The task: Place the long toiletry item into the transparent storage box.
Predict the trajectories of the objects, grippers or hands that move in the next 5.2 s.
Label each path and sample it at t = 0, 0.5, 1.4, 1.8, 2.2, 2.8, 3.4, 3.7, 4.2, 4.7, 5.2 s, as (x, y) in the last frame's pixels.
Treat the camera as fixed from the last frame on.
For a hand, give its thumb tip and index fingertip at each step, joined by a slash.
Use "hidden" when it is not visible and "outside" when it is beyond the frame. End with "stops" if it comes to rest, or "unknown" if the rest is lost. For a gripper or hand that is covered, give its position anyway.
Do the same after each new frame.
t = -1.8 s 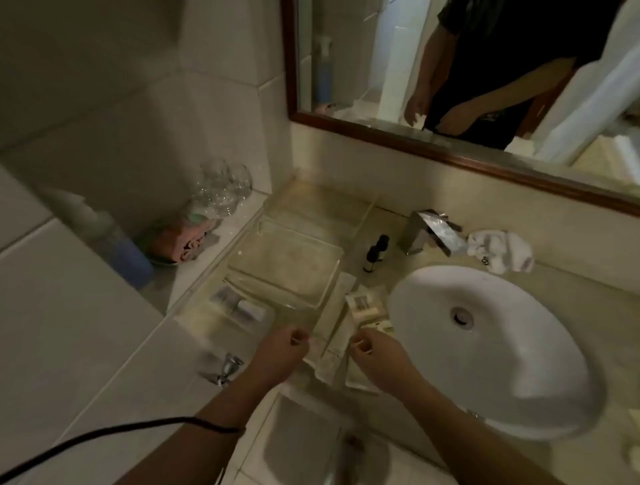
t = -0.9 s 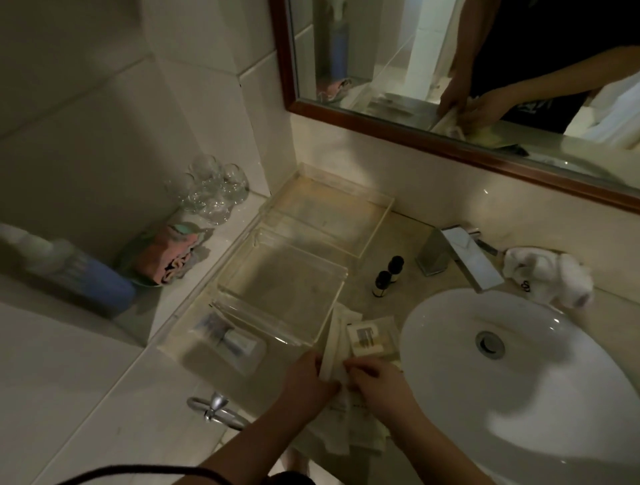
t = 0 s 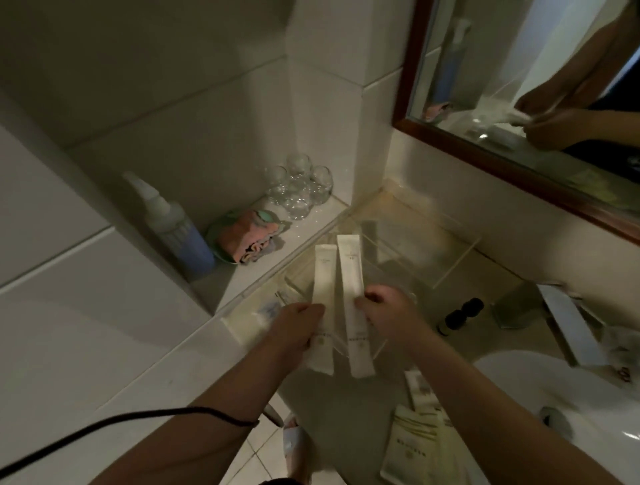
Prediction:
long white toiletry packet: (323, 308) (318, 292) (315, 304) (317, 311) (320, 315) (325, 310) stops
long white toiletry packet: (355, 305) (350, 291) (339, 299) stops
small yellow striped sachet: (410, 447) (410, 447) (410, 447) (410, 447) (410, 447) (410, 447) (404, 449) (391, 414) (349, 295) (334, 262) (338, 260)
small yellow striped sachet: (448, 450) (448, 450) (448, 450) (448, 450) (448, 450) (448, 450) (447, 460) (440, 429) (402, 309) (372, 295) (370, 297)
left hand: (322, 308)/(327, 315) (326, 300)/(327, 296) (329, 322)/(333, 313) (325, 332)/(328, 309) (331, 329)/(330, 313) (421, 433)/(418, 399) (397, 415)/(393, 416) (387, 375)/(385, 377) (331, 276)/(335, 277) (316, 248)/(318, 244) (324, 252)/(323, 242)
right hand: (356, 297)/(353, 308) (349, 286)/(355, 296) (347, 303)/(340, 288) (345, 305)/(341, 291) (349, 301)/(352, 295) (457, 398)/(465, 397) (449, 444)/(478, 452) (451, 408)/(447, 400) (400, 316)/(406, 322) (372, 302)/(373, 303) (358, 299)/(367, 284)

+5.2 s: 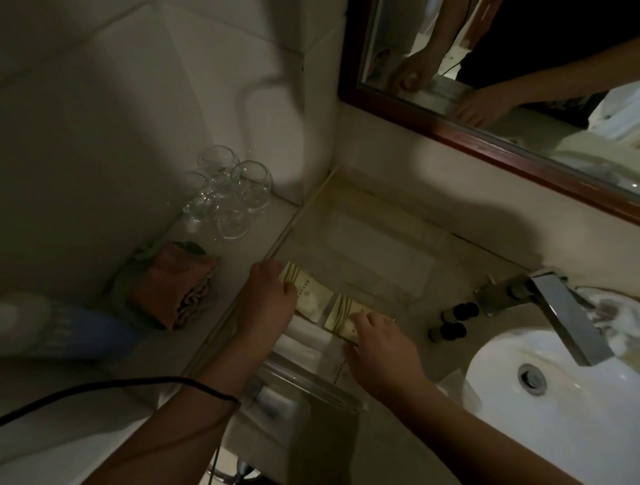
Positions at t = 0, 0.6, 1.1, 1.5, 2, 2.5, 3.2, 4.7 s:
small yellow striped sachet: (306, 292) (305, 292) (303, 296) (306, 309) (306, 309) (306, 309) (306, 309) (322, 301)
clear packet with razor and tube: (270, 404) (270, 404) (270, 404) (270, 404) (268, 405) (262, 390) (304, 314) (277, 303)
left hand: (286, 284)/(280, 268) (310, 324)/(322, 296) (306, 324)/(313, 293) (241, 368)/(245, 350) (249, 385)/(232, 371) (231, 369)/(227, 360) (279, 281)/(274, 277) (330, 335)/(330, 315)
right hand: (343, 337)/(348, 312) (331, 352)/(340, 319) (334, 352)/(340, 320) (310, 397)/(303, 368) (282, 438)/(276, 410) (292, 397)/(296, 385) (326, 334)/(327, 342) (380, 315)/(378, 327)

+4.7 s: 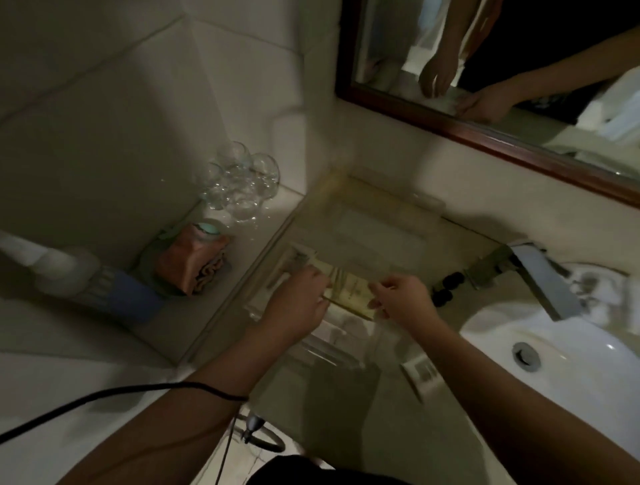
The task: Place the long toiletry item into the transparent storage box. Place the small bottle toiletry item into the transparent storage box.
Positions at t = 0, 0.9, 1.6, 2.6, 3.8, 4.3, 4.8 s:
small wrapped box with barcode: (423, 373) (442, 374) (368, 319) (305, 282) (306, 300) stops
small dark-capped bottle: (440, 298) (440, 298) (440, 298) (440, 298) (437, 303) (431, 299) (357, 299)
small dark-capped bottle: (451, 282) (451, 282) (451, 282) (451, 282) (451, 282) (451, 283) (422, 287)
left hand: (329, 299)/(329, 282) (427, 379)/(418, 348) (348, 329)/(349, 327) (306, 336)/(309, 311) (443, 318)/(431, 292) (442, 301)/(433, 298) (378, 305)/(366, 295)
right hand: (374, 282)/(372, 292) (450, 367)/(461, 356) (381, 318)/(381, 306) (310, 275)/(321, 264) (482, 287)/(483, 275) (448, 288)/(447, 280) (417, 288)/(418, 274)

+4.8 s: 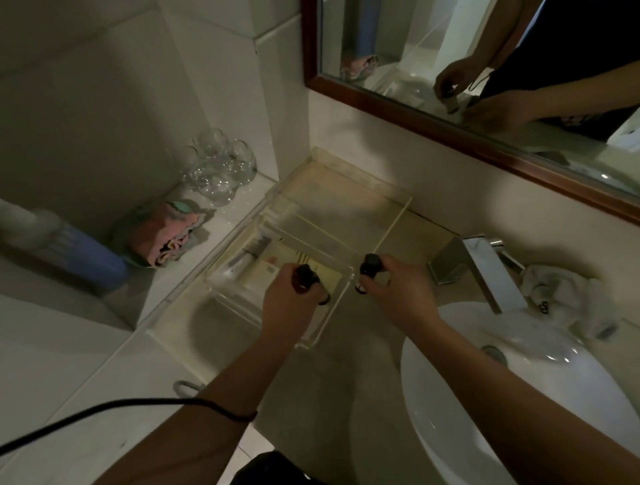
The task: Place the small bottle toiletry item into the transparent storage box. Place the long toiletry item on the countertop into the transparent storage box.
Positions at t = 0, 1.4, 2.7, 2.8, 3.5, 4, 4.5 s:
small dark-capped bottle: (368, 272) (321, 266) (330, 275) stops
left hand: (321, 286)/(311, 275) (310, 290)/(304, 276) (348, 290)/(338, 268) (377, 310)/(369, 282) outside outside outside
right hand: (362, 273)/(368, 260) (329, 270)/(333, 265) (372, 306)/(365, 287) (392, 327)/(385, 307) outside outside outside

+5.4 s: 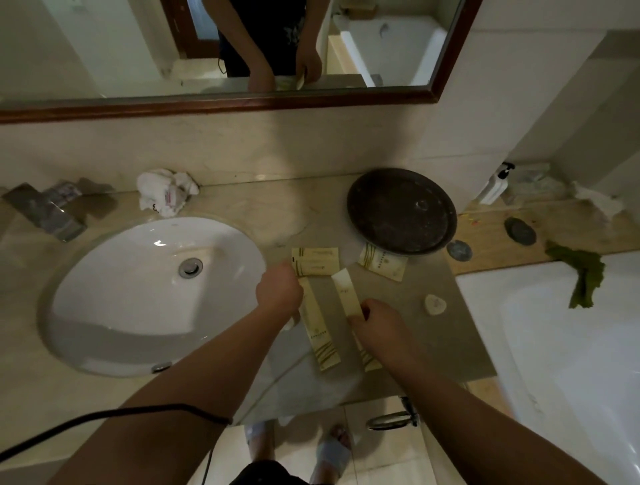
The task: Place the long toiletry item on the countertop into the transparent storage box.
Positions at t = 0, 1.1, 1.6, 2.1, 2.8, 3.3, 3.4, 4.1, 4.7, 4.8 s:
long yellow striped packet: (315, 322) outside outside outside outside outside outside outside outside outside
long yellow striped packet: (355, 318) (37, 361) outside outside outside outside outside outside outside outside
left hand: (292, 283)/(292, 280) outside outside outside outside outside outside outside outside outside
right hand: (350, 314)/(354, 318) (5, 374)/(19, 371) outside outside outside outside outside outside outside outside

